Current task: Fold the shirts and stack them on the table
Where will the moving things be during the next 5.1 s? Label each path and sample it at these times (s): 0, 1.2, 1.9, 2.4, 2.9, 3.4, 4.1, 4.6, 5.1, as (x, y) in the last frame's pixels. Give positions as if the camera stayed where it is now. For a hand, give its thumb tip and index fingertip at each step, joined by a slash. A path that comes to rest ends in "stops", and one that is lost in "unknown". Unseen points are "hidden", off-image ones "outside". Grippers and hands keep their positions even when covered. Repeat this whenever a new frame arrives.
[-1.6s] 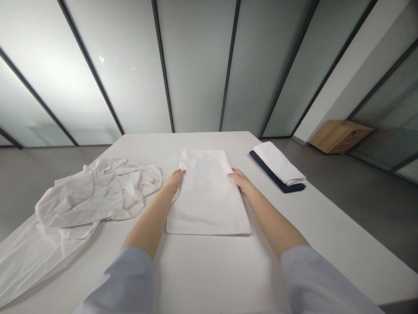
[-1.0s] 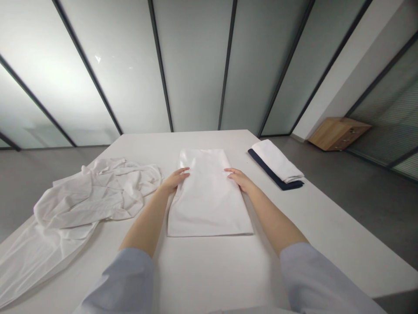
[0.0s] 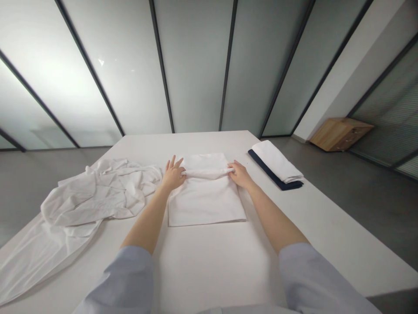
folded white shirt: (206, 187) (205, 169) (204, 170) (204, 170) (204, 170) (207, 170) (206, 174) stops
left hand: (184, 176)/(186, 173) (181, 187)/(184, 179) (175, 181)/(174, 176) (174, 176)/(175, 178) (164, 172)/(168, 178) (182, 186)/(185, 178) (183, 188)/(187, 178) (180, 184)/(184, 181) (180, 177)/(179, 180)
right hand: (231, 173)/(227, 169) (233, 183)/(227, 177) (229, 184)/(224, 177) (230, 184)/(225, 177) (230, 184)/(225, 178) (231, 182)/(227, 176) (230, 186)/(226, 176) (230, 185)/(225, 177) (229, 178)/(226, 177)

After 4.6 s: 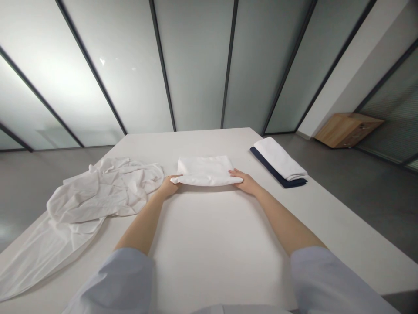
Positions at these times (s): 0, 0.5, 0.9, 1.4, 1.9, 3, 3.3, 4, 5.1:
folded white shirt: (206, 172) (204, 171) (204, 176) (206, 177) (204, 177) (215, 180) (218, 182) (232, 184) (238, 180)
left hand: (182, 182)/(185, 179) (181, 175)/(181, 178) (178, 172)/(179, 174) (185, 174)/(182, 162) (189, 180)/(184, 172) (184, 175)/(179, 168) (184, 175)/(179, 169) (184, 175)/(180, 170) (184, 176)/(184, 175)
right hand: (232, 183)/(227, 175) (230, 176)/(227, 175) (230, 172)/(231, 175) (229, 172)/(228, 163) (219, 181)/(219, 172) (227, 182)/(231, 178) (228, 186)/(230, 183) (245, 187)/(241, 184) (243, 172)/(248, 175)

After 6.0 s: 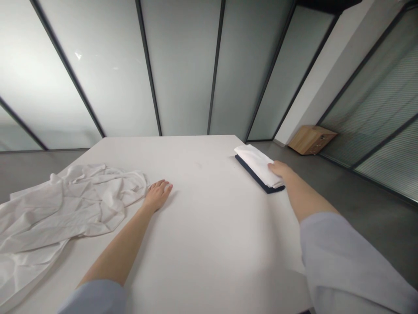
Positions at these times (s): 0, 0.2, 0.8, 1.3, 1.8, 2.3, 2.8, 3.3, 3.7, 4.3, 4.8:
folded white shirt: (253, 167) (258, 164) (264, 166) stops
crumpled pinkish-white shirt: (72, 203) (72, 203) (72, 203) (72, 203) (72, 203) (72, 203) (77, 204) (98, 195) (143, 195) (134, 194) (201, 170)
crumpled thin white shirt: (23, 273) (23, 273) (23, 273) (23, 273) (23, 273) (23, 273) (23, 273) outside (12, 282) (35, 254) (35, 254)
left hand: (170, 186)/(169, 184) (170, 186)/(170, 184) (171, 187)/(170, 185) (172, 192)/(170, 184) (172, 192)/(170, 185) (148, 185)/(145, 176) (120, 190)/(121, 189) (136, 167)/(141, 161) (186, 188)/(186, 191) (179, 185)/(178, 178) (171, 184)/(170, 178)

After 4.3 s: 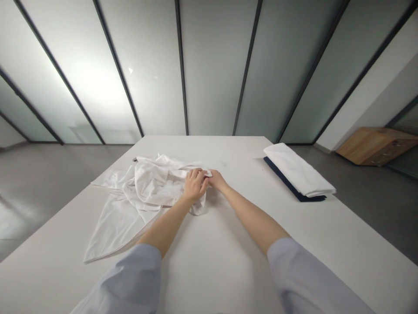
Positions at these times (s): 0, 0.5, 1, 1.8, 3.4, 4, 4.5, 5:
crumpled pinkish-white shirt: (171, 181) (229, 167) (228, 173) (223, 183) (224, 180) (226, 179) (222, 178) (221, 176)
left hand: (207, 179)/(207, 173) (199, 177)/(199, 172) (191, 177)/(187, 176) unknown
right hand: (205, 179)/(204, 179) (259, 158)/(262, 154) (251, 184)/(258, 182) (232, 184)/(231, 176) (240, 182)/(236, 182) (263, 174)/(265, 172) (245, 182)/(244, 174) (249, 176)/(251, 178)

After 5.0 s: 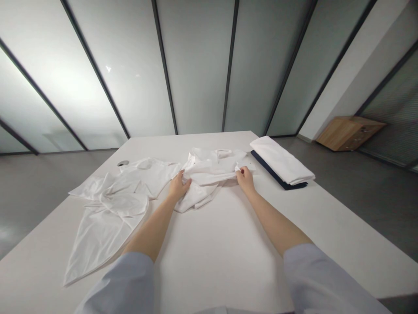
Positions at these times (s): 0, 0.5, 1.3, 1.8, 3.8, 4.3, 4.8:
crumpled pinkish-white shirt: (209, 174) (206, 173) (207, 176) (209, 174) (209, 188) (215, 181) (211, 190)
left hand: (190, 179)/(186, 172) (202, 193)/(205, 183) (162, 175)/(149, 164) (197, 183)/(196, 183) unknown
right hand: (237, 170)/(239, 173) (215, 185)/(211, 190) (229, 179)/(228, 172) (222, 185)/(213, 179) (215, 168)/(213, 170) (242, 145)/(243, 143) (223, 181)/(226, 176)

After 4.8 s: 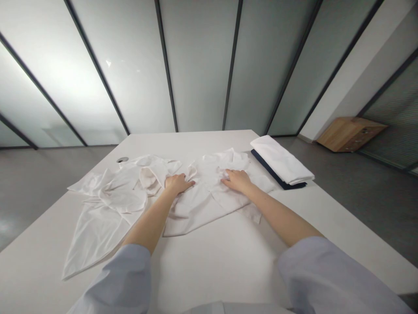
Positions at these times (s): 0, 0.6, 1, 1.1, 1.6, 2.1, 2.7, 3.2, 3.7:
crumpled pinkish-white shirt: (210, 188) (205, 190) (207, 193) (206, 193) (210, 190) (210, 193) (210, 173) (212, 167) (211, 161)
left hand: (194, 182)/(184, 180) (187, 157)/(187, 163) (211, 156)/(210, 161) (211, 156)/(210, 162) (189, 184)/(184, 176) (186, 166)/(185, 162) (207, 193)/(200, 186) (198, 176)/(196, 170) (191, 171)/(191, 175)
right hand: (222, 180)/(226, 175) (212, 178)/(211, 171) (210, 168)/(205, 160) (210, 168)/(206, 166) (223, 146)/(223, 143) (220, 176)/(219, 169) (213, 170)/(213, 166) (214, 185)/(215, 181) (217, 183)/(215, 176)

